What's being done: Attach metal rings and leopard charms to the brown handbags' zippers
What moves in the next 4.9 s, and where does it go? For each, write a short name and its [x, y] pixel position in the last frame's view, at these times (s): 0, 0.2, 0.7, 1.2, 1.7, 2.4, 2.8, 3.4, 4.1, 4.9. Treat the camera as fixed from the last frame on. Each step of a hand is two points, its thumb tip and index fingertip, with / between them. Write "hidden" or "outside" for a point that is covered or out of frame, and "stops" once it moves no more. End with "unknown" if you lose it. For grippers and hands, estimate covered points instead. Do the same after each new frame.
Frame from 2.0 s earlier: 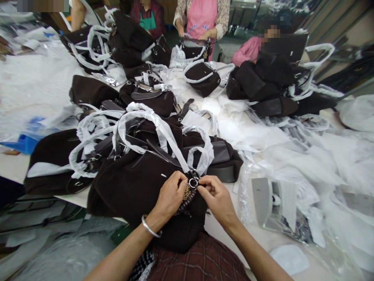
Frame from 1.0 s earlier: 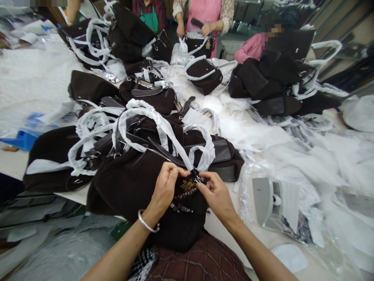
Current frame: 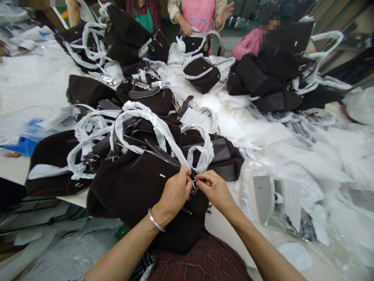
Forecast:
dark brown handbag with wrapped handles: [143, 191] [143, 192] [143, 192] [143, 192] [143, 191] [144, 191] [144, 192] [144, 193] [145, 194] [157, 195]
left hand: [187, 180]/[191, 176] [185, 180]/[189, 175] [190, 180]/[190, 176] [194, 180]/[195, 179] [202, 179]/[205, 182] [203, 181]/[204, 186] [198, 176]/[198, 181] [199, 180]/[200, 186] [198, 181]/[199, 188] [133, 168]/[129, 156]
right hand: [199, 182]/[194, 180] [198, 182]/[194, 180] [197, 179]/[197, 183] [199, 179]/[201, 183] [208, 179]/[208, 182] [221, 182]/[219, 184] [204, 176]/[204, 171] [202, 180]/[203, 180] [199, 180]/[200, 182] [208, 198]/[212, 207]

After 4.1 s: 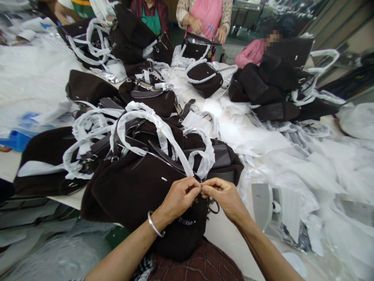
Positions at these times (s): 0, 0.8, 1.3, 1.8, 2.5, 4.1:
dark brown handbag with wrapped handles: [143, 197] [155, 199] [150, 179] [174, 131] [201, 75] [201, 75]
dark brown handbag with wrapped handles and strap: hidden hidden hidden [104, 185] [143, 199] [136, 199]
leopard charm with beads and ring: [193, 202] [188, 202] [188, 202] [204, 125] [214, 80] [214, 80]
leopard charm with beads and ring: hidden hidden hidden [108, 166] [156, 175] [162, 187]
left hand: [200, 187]/[201, 194] [134, 172]/[132, 158] [91, 174]/[86, 162] [78, 47]/outside [149, 177]/[150, 173] [168, 191]/[166, 180]
right hand: [202, 187]/[202, 188] [210, 205]/[213, 214] unknown

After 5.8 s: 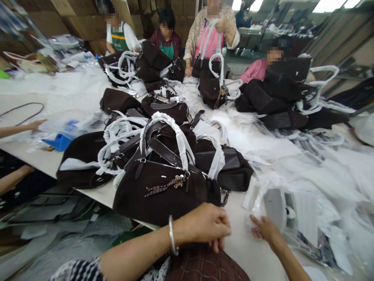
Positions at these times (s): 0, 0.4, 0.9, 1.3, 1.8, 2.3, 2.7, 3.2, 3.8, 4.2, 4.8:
dark brown handbag with wrapped handles and strap: [162, 191] [162, 191] [162, 191] [162, 191] [162, 191] [157, 191] [156, 191] [157, 192] [156, 191] [155, 189] [158, 191]
leopard charm with beads and ring: [176, 183] [176, 183] [176, 183] [179, 179] [179, 180] [179, 182] [179, 187] [181, 189] [176, 176] [179, 185] [181, 187]
thin white plastic tag string: hidden [207, 200] [194, 199] [192, 204] [190, 192] [191, 200] [193, 206] [185, 179] [189, 169] [180, 177] [184, 179]
left hand: [227, 235]/[227, 237] [199, 212]/[198, 218] [193, 225]/[192, 229] [179, 182]/[181, 176] [180, 181]/[183, 181] [179, 181]/[184, 176] [180, 177]/[183, 180] [180, 182]/[184, 182] [168, 175]/[170, 179] [175, 174]/[177, 176] [179, 178]/[181, 177]

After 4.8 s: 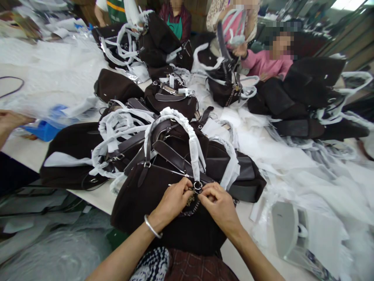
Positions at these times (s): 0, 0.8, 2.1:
right hand: [201, 195]/[203, 200] [200, 193]/[199, 198] [201, 188]/[196, 187]

